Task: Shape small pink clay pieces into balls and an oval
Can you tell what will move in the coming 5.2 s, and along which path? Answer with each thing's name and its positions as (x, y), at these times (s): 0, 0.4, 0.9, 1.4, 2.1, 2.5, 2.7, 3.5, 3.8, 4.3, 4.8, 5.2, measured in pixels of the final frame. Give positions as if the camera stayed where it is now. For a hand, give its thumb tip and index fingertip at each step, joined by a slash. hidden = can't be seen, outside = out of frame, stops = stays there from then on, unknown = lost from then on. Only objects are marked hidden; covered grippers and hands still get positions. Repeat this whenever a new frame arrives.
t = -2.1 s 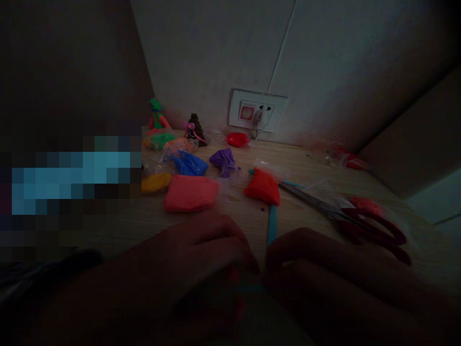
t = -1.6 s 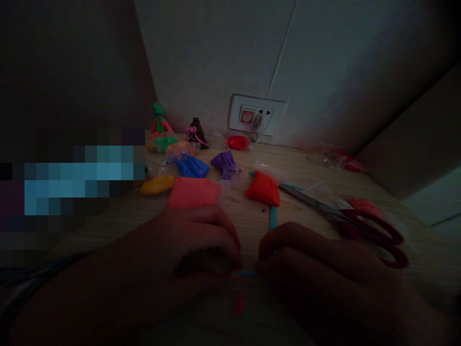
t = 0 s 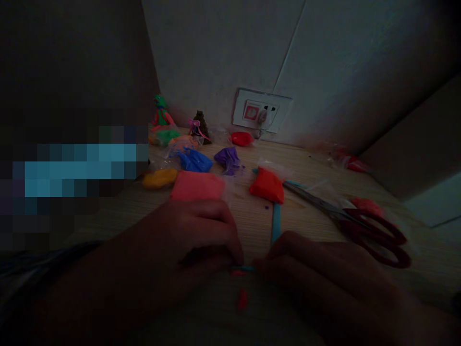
small blue sculpting tool: (246, 268) (248, 269) (247, 272) (248, 275) (265, 267) (263, 262) (257, 254) (259, 242) (254, 262) (262, 278) (259, 291) (257, 294)
oblong pink clay piece: (238, 273) (239, 274) (239, 275) (240, 281) (260, 272) (254, 267) (248, 258) (237, 266) (237, 266) hidden hidden hidden
left hand: (222, 239)/(240, 277) (216, 241)/(238, 280) (212, 240)/(240, 276) (218, 242)/(240, 277) (233, 251)/(250, 281) (249, 259)/(247, 279) (254, 249)/(249, 272) (231, 227)/(241, 249) (224, 233)/(234, 255) (242, 283)/(247, 291) (230, 282)/(234, 300) (241, 279)/(236, 298)
right hand: (294, 265)/(272, 304) (310, 292)/(266, 307) (309, 290)/(271, 312) (299, 282)/(276, 306) (316, 276)/(299, 302) (317, 279)/(280, 295) (311, 276)/(269, 287) (297, 244)/(273, 265) (241, 266)/(243, 251) (317, 299)/(291, 307) unknown

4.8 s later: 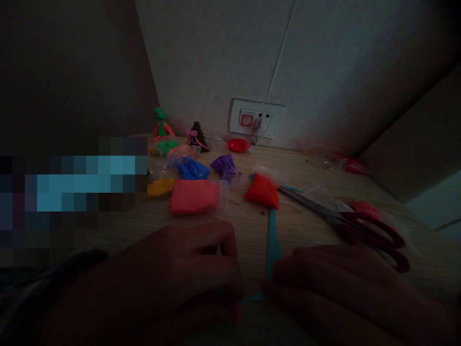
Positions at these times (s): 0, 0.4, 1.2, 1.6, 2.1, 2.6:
left hand: (229, 289)/(230, 307) (238, 286)/(233, 305) (231, 279)/(229, 304) (233, 278)/(233, 307) (233, 272)/(231, 304) (233, 277)/(226, 310)
right hand: (307, 340)/(282, 310) (221, 315)/(230, 274) (315, 316)/(282, 328) (302, 313)/(278, 329) (301, 310)/(277, 328) (294, 315)/(278, 329)

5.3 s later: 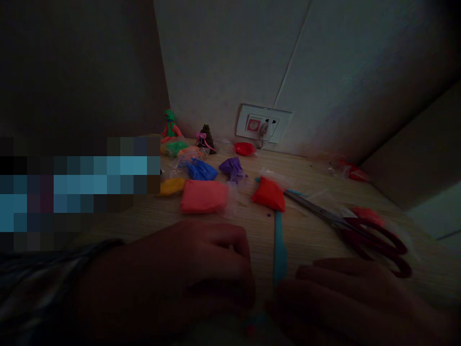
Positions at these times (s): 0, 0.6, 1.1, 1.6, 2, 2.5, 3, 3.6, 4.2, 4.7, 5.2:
small blue sculpting tool: (261, 319) (261, 314) (269, 330) (272, 287) (264, 270) (259, 272) (258, 271) (254, 269) (256, 278) (258, 275) (260, 275)
oblong pink clay piece: hidden hidden hidden hidden (244, 272) (245, 276) (246, 276) (247, 277) (250, 284) stops
left hand: (238, 302)/(238, 317) (232, 314)/(233, 324) (233, 310)/(238, 327) (227, 257)/(238, 282) (231, 253)/(236, 274) (235, 249)/(239, 276) (235, 251)/(236, 275) (239, 250)/(240, 277) (237, 243)/(239, 278) (236, 253)/(241, 279) (238, 267)/(244, 283)
right hand: (283, 317)/(284, 333) (299, 311)/(285, 330) (296, 315)/(289, 323) (309, 296)/(288, 303) (302, 275)/(294, 300) (288, 268)/(287, 302) (287, 262)/(287, 298) (281, 251)/(276, 294) (284, 262)/(268, 292) (292, 252)/(272, 283) (295, 255)/(272, 285)

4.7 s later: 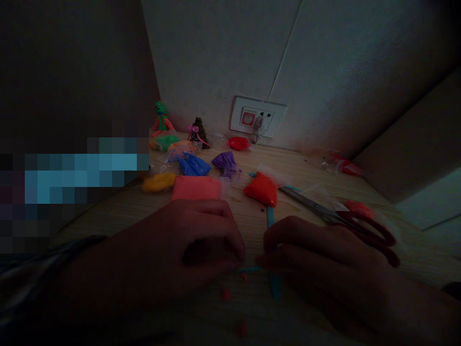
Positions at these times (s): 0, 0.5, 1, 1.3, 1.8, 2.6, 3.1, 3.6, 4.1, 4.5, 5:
small blue sculpting tool: (251, 270) (253, 270) (257, 245) (254, 242) (249, 244) (245, 246) stops
tiny pink clay piece: hidden hidden (234, 242) (237, 244) (236, 248) stops
left hand: (229, 249)/(234, 275) (231, 263)/(237, 279) (220, 228)/(227, 243) (225, 227)/(230, 245) (225, 227)/(232, 249) (227, 226)/(233, 250) (227, 224)/(232, 248) (227, 226)/(234, 251) (226, 224)/(233, 247) (226, 226)/(231, 244) (223, 218)/(227, 234)
right hand: (284, 246)/(265, 278) (288, 250)/(264, 280) (286, 237)/(271, 256) (295, 238)/(274, 259) (280, 237)/(261, 255) (281, 234)/(255, 253) (280, 236)/(258, 258) (275, 237)/(251, 254) (267, 236)/(250, 254) (282, 229)/(260, 253) (281, 231)/(258, 257)

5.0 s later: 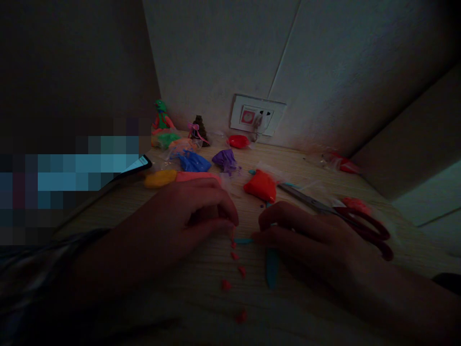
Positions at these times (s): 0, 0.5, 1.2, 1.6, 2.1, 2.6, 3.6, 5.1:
small blue sculpting tool: (244, 240) (250, 228) (240, 239) (245, 237) (247, 234) (250, 234) (244, 248) (252, 240)
left hand: (223, 214)/(227, 230) (221, 214)/(227, 228) (222, 209)/(230, 219) (222, 211)/(234, 227) (225, 217)/(229, 235) (218, 219)/(227, 228) (221, 207)/(231, 237) (231, 218)/(226, 236)
right hand: (279, 226)/(257, 251) (280, 227)/(260, 238) (277, 219)/(258, 246) (269, 222)/(259, 251) (277, 230)/(261, 248) (281, 229)/(263, 246) (272, 235)/(258, 259) (300, 237)/(269, 258)

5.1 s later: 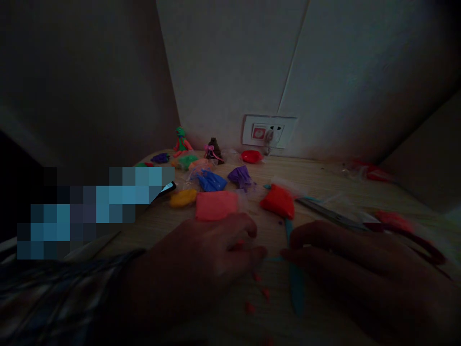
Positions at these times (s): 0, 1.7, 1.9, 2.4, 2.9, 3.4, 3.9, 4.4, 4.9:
left hand: (251, 235)/(248, 253) (247, 217)/(251, 244) (247, 225)/(244, 250) (235, 223)/(250, 245) (243, 230)/(251, 254) (242, 222)/(258, 245) (240, 220)/(258, 244) (243, 219)/(260, 242) (256, 227)/(263, 249)

